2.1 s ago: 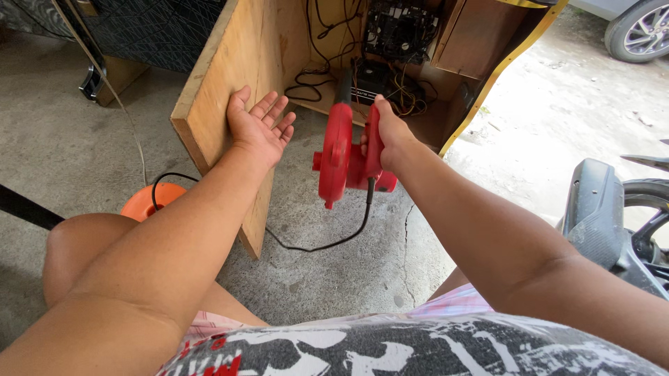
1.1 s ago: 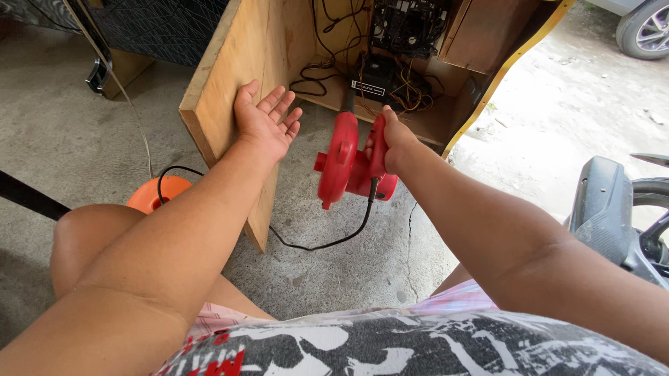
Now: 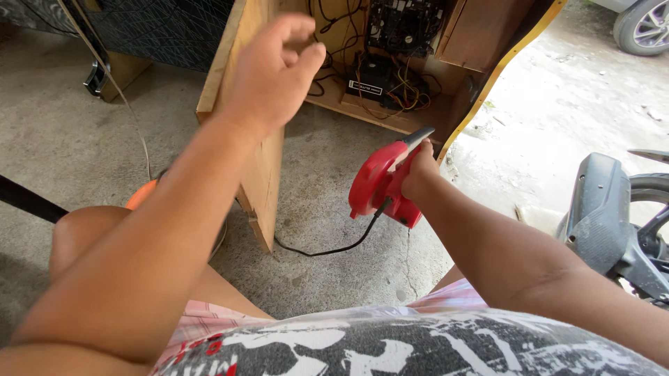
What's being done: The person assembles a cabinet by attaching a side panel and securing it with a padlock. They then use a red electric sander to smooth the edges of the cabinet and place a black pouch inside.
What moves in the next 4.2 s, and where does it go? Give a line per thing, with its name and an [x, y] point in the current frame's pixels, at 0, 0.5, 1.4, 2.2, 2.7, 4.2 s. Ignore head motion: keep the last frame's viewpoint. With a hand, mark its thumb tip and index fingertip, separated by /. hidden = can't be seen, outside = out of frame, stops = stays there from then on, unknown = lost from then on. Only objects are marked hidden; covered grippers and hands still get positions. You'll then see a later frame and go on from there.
red electric blower: [387, 184] [406, 201] [429, 208] [360, 209] [352, 212] [357, 210]
black wooden cabinet door: [246, 115] [315, 105] [405, 41] [389, 62] [389, 62] [382, 78]
left hand: [316, 53]/[308, 35] [352, 64]/[346, 50] [433, 100]/[431, 49] [379, 137]/[371, 110] [403, 124]/[402, 125] [410, 130]/[412, 138]
right hand: [428, 139]/[409, 153] [441, 165]/[431, 184] [431, 205]/[439, 202] [372, 202]/[374, 205] [363, 205]/[364, 204] [432, 84]/[436, 86]

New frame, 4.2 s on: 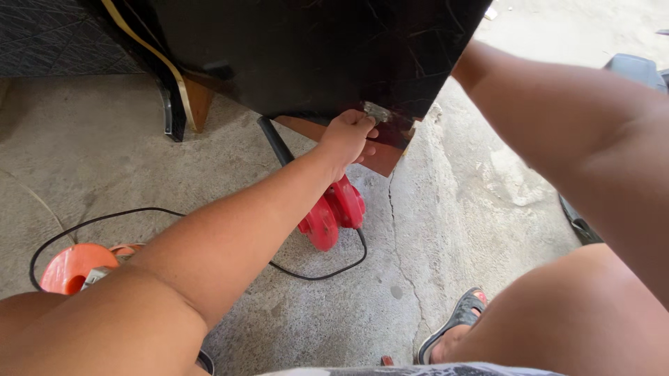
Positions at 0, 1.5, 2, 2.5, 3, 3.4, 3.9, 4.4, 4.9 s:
black wooden cabinet door: [314, 68] [297, 41] [299, 31] [268, 23] [272, 16] [294, 49] stops
metal padlock: hidden hidden hidden hidden hidden [453, 184] [451, 76] [428, 54] [432, 61]
keys with orange keychain: hidden hidden hidden hidden hidden [355, 68] [405, 73] [395, 99] [393, 101]
left hand: [371, 118]/[375, 125] [349, 49]/[350, 59] [367, 29]/[367, 36] [303, 42]/[316, 47] [270, 55]/[283, 55] [366, 90]/[366, 88] [424, 85]/[401, 65] [402, 72]/[401, 76] [393, 60]/[401, 79]
right hand: [388, 34]/[392, 35] [401, 49]/[407, 27] outside/[414, 17] unknown

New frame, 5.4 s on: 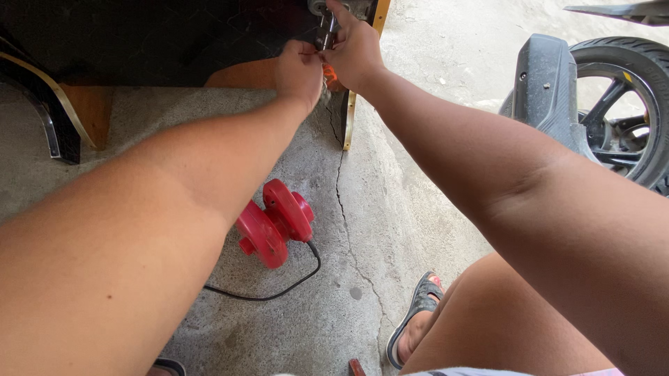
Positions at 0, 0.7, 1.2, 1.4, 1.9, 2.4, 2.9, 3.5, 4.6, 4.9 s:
red electric blower: [273, 222] [273, 222] [294, 227] [271, 246] outside hidden hidden hidden hidden hidden
metal padlock: [326, 34] [311, 58] stops
keys with orange keychain: [327, 72] [297, 115] [234, 153] [189, 186] outside hidden hidden hidden hidden hidden
left hand: [315, 54]/[315, 53] [290, 76]/[293, 88] [211, 109]/[224, 121] [155, 152]/[172, 164] outside unknown
right hand: [328, 55]/outside [315, 52]/[345, 18] [299, 213]/[308, 215] [272, 222]/[279, 227] outside unknown

